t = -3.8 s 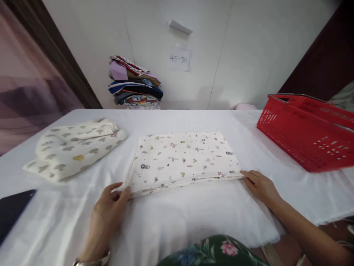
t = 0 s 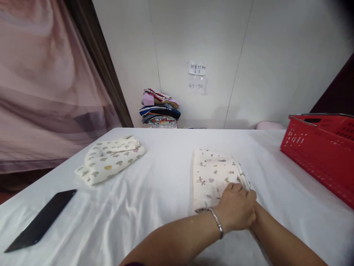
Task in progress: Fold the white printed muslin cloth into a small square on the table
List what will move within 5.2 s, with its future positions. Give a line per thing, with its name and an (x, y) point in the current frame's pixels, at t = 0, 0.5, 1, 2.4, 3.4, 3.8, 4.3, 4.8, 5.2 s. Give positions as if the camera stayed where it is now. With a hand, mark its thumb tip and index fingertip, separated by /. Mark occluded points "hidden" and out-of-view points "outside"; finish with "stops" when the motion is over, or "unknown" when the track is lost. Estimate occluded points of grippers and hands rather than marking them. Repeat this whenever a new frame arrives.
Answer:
white printed muslin cloth: (217, 177) (217, 177) (220, 177) (222, 179) (182, 165) stops
left hand: (253, 210)/(250, 200) (256, 204)/(254, 194) (261, 207)/(258, 197) (203, 170)/(201, 163) (171, 181)/(173, 176) (171, 172)/(169, 177) (172, 179)/(173, 177) (181, 172)/(182, 172) (200, 169)/(200, 171)

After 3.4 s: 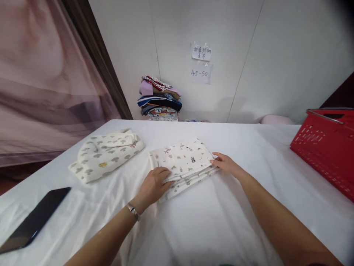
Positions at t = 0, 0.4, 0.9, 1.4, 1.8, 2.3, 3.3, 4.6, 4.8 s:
left hand: (171, 181)/(173, 176) (171, 171)/(169, 177) (172, 179)/(173, 176) (181, 172)/(183, 172) (203, 169)/(203, 170) (204, 164)/(207, 164) (187, 149)/(185, 146) (197, 174)/(195, 166) (188, 168)/(190, 169)
right hand: (212, 160)/(212, 154) (214, 162)/(210, 155) (220, 162)/(212, 159) (217, 163)/(212, 159) (216, 160)/(211, 157) (219, 162)/(215, 162) (214, 163)/(210, 163) (212, 166)/(209, 167) (213, 166)/(209, 166)

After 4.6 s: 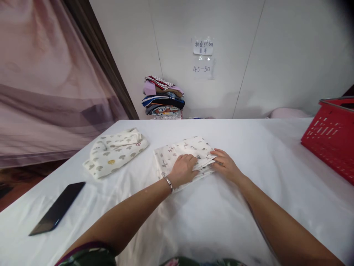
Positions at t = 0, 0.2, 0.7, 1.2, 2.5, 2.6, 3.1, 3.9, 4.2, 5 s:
white printed muslin cloth: (185, 158) (185, 158) (184, 160) (186, 163) (190, 163) (190, 163) (187, 162) (187, 162) stops
left hand: (198, 171)/(197, 163) (190, 165)/(192, 166) (190, 163)/(191, 164) (189, 153)/(187, 151) (186, 163)/(186, 157) (186, 163)/(186, 157) (179, 183)/(179, 176) (172, 176)/(178, 173) stops
right hand: (214, 163)/(211, 164) (214, 163)/(211, 163) (204, 169)/(203, 168) (205, 167)/(203, 170) (203, 175)/(200, 178) (204, 175)/(201, 177) (204, 175)/(199, 172) (203, 175)/(197, 173) (194, 178)/(190, 177) (192, 179)/(188, 177)

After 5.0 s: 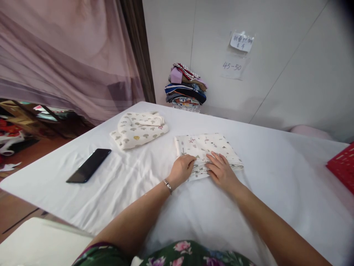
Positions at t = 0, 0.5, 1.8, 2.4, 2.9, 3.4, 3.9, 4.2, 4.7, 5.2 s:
left hand: (192, 162)/(197, 161) (192, 162)/(197, 162) (193, 147)/(193, 143) (187, 173)/(190, 166) (188, 175)/(192, 166) (188, 174)/(191, 167) (189, 175)/(192, 168) (188, 175)/(192, 169) (181, 168)/(177, 168) (186, 175)/(188, 171)
right hand: (211, 170)/(207, 168) (211, 168)/(207, 167) (212, 172)/(207, 172) (206, 172)/(202, 173) (233, 171)/(229, 168) (243, 167)/(242, 160) (241, 162)/(238, 156) (241, 162)/(237, 159) (241, 165)/(239, 161) (241, 164)/(240, 160)

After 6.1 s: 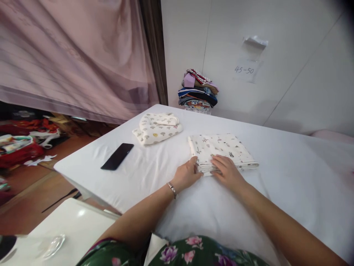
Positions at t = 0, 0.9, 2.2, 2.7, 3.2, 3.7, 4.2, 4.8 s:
left hand: (200, 174)/(198, 160) (207, 171)/(208, 172) (202, 172)/(203, 175) (201, 170)/(201, 175) (201, 164)/(199, 174) (202, 168)/(198, 179) (202, 168)/(194, 175) (203, 170)/(197, 177)
right hand: (214, 171)/(210, 162) (210, 165)/(206, 161) (202, 167)/(201, 168) (203, 167)/(202, 169) (204, 173)/(200, 167) (254, 163)/(249, 161) (245, 156)/(250, 160) (247, 158)/(250, 163)

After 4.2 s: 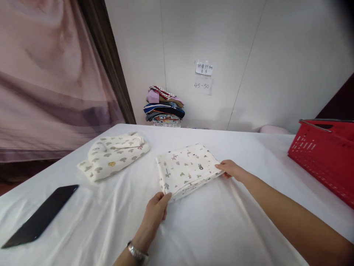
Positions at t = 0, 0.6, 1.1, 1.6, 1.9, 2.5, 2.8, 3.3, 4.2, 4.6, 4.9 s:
left hand: (172, 193)/(165, 205) (175, 195)/(168, 206) (174, 198)/(169, 208) (163, 180)/(163, 188) (158, 168)/(154, 162) (157, 160)/(160, 158) (157, 155)/(157, 152) (177, 174)/(176, 164) (164, 170)/(155, 163) (169, 172)/(163, 168) (164, 164)/(158, 157)
right hand: (215, 165)/(220, 168) (217, 166)/(221, 170) (207, 167)/(206, 160) (202, 170)/(202, 163) (187, 170)/(187, 161) (187, 174)/(187, 164) (187, 174)/(187, 164) (185, 172)/(185, 164) (210, 157)/(211, 153) (210, 158)/(210, 162) (214, 176)/(211, 178)

